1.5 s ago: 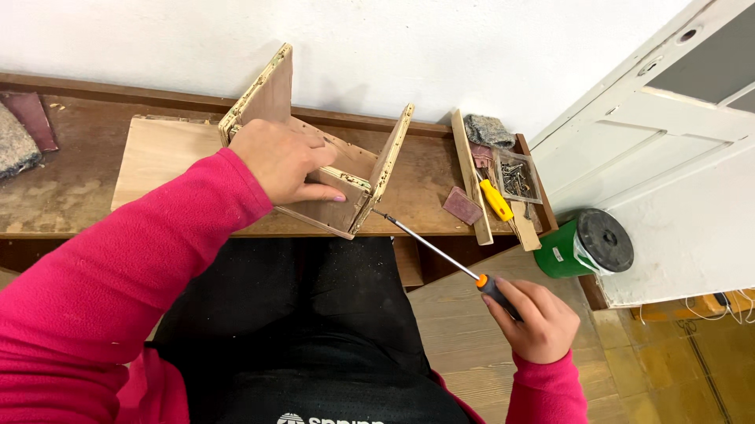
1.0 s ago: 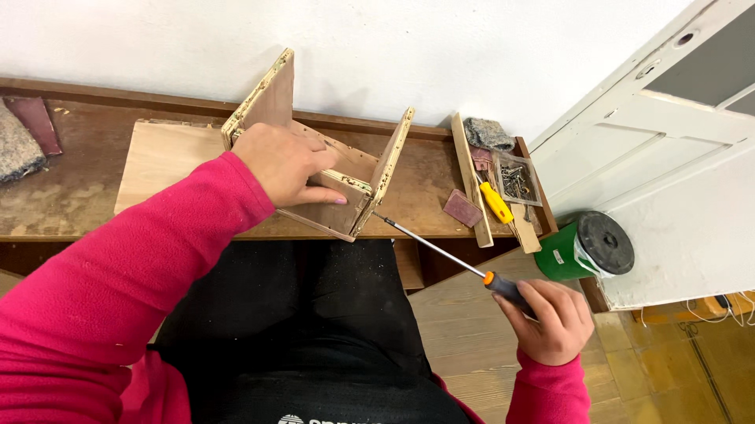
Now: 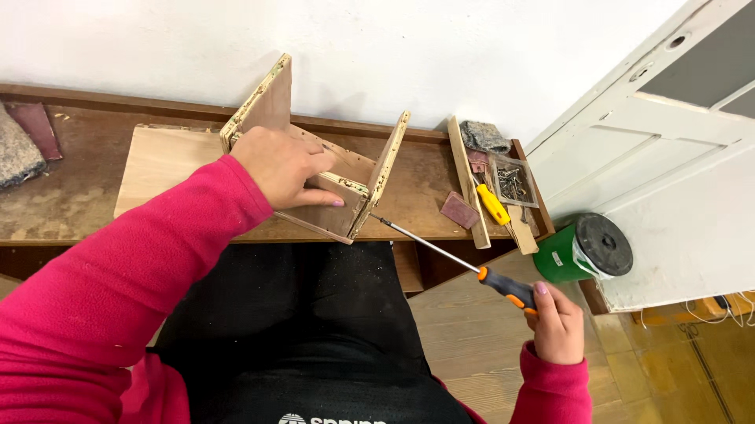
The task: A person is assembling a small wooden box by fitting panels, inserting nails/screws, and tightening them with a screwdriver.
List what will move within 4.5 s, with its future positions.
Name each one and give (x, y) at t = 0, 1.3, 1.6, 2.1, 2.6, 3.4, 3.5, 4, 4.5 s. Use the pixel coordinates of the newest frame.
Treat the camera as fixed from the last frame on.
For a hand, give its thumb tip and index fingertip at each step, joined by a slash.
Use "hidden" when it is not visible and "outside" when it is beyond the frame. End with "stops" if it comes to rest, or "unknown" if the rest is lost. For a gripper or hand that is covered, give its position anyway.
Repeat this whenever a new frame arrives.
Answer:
long screwdriver with black and orange handle: (479, 272) (479, 277) (479, 282) (473, 266) (479, 261) (474, 258) (479, 254) (466, 262) (482, 259)
right hand: (540, 285)/(521, 296) (511, 314)/(527, 295) (523, 303)/(525, 312) (497, 287)/(507, 267) (500, 284)/(519, 269) (499, 292)/(510, 266) (507, 277)/(515, 258) (495, 268)/(482, 282) (505, 273)/(517, 258)

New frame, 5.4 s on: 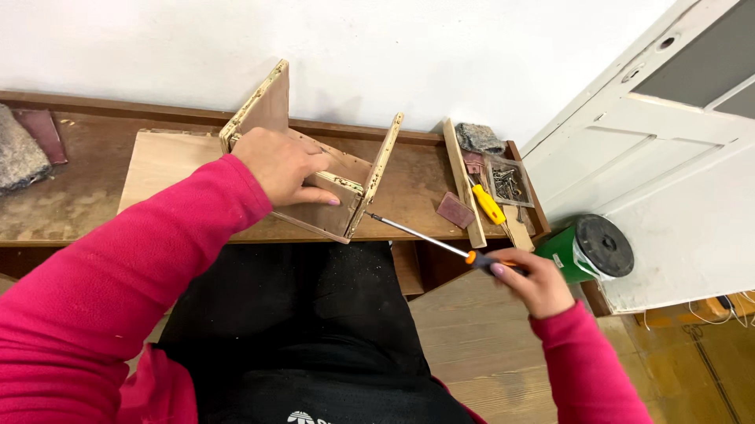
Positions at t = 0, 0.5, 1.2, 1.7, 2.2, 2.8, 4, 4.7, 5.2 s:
long screwdriver with black and orange handle: (467, 256) (471, 257) (468, 258) (470, 258) (451, 272) (452, 275) (464, 261) (467, 260) (472, 261)
right hand: (492, 267)/(486, 260) (487, 274)/(496, 256) (485, 274)/(492, 253) (494, 286)/(507, 264) (478, 272)/(465, 297) (482, 290)/(463, 306) (502, 277)/(494, 271) (501, 291)/(508, 268) (499, 288)/(521, 273)

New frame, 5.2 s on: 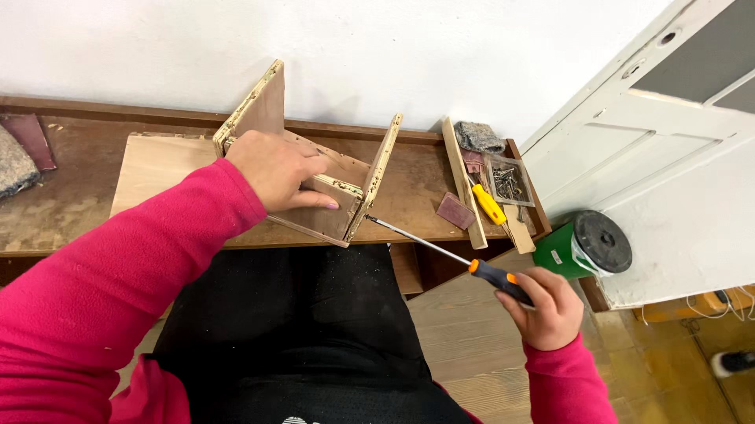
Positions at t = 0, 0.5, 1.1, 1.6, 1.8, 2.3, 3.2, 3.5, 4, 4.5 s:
long screwdriver with black and orange handle: (471, 264) (470, 254) (466, 256) (453, 267) (467, 258) (460, 258) (465, 256) (452, 266) (456, 262) (463, 260)
left hand: (339, 205)/(320, 169) (339, 207)/(315, 173) (337, 205)/(310, 178) stops
right hand: (499, 290)/(520, 276) (506, 283)/(525, 260) (495, 279)/(516, 245) (485, 278)/(476, 293) (491, 277)/(500, 255) (483, 278)/(486, 257) (484, 272)/(489, 252) (474, 269)/(464, 290) (480, 265)/(470, 283) (478, 278)/(488, 255)

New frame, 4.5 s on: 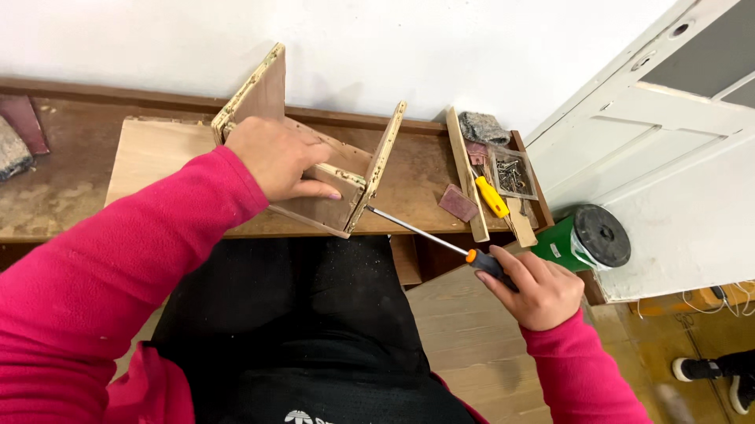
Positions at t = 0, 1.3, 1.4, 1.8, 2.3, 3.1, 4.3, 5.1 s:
long screwdriver with black and orange handle: (467, 253) (487, 247) (486, 247) (486, 252) (483, 261) (488, 250) (473, 240) (484, 228)
right hand: (481, 271)/(492, 249) (505, 267)/(508, 247) (504, 266)/(507, 246) (499, 271)/(522, 255) (522, 271)/(517, 281) (529, 250)/(522, 259) (511, 273)/(523, 246) (544, 259)/(553, 234)

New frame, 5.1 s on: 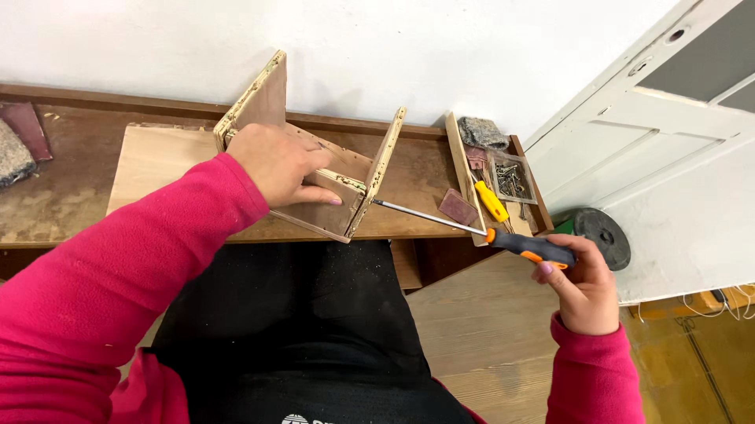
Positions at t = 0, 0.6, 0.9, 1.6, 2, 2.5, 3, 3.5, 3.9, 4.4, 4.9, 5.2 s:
long screwdriver with black and orange handle: (486, 234) (486, 248) (456, 207) (426, 195) stops
right hand: (545, 264)/(554, 239) (551, 249)/(524, 256) (492, 244)/(482, 244) (450, 214)/(464, 211) (504, 187)/(511, 184) (508, 181)/(508, 177) (510, 179)/(512, 177) (503, 179)/(504, 178) (495, 177)/(497, 171) (371, 231)/(372, 224) (359, 223)/(364, 220) (364, 229)/(367, 217)

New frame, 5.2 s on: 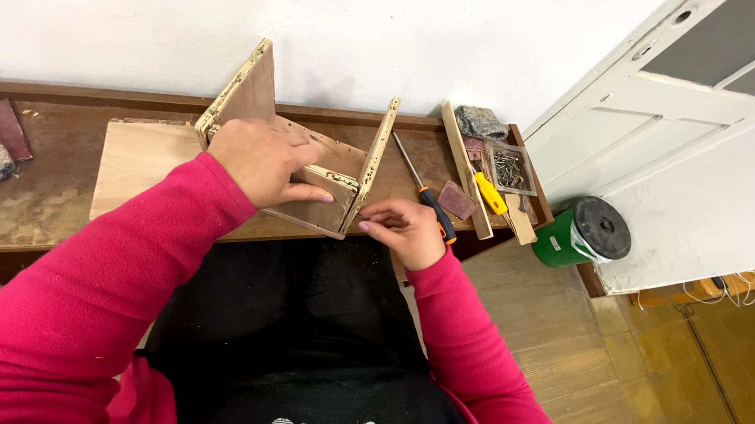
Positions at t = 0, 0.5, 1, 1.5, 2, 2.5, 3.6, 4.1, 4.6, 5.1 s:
long screwdriver with black and orange handle: (422, 188) (422, 188) (422, 188) (422, 188) (422, 186) (430, 198) (463, 264) (466, 266) (474, 240) (472, 238)
right hand: (360, 225)/(363, 213) (363, 212)/(368, 206) (365, 211)/(366, 214) (363, 205)/(363, 216) (413, 212)/(424, 192) (434, 219)/(442, 201) (479, 276)/(484, 265) (494, 277)/(492, 278) (498, 247)/(501, 235) (517, 258)/(525, 233)

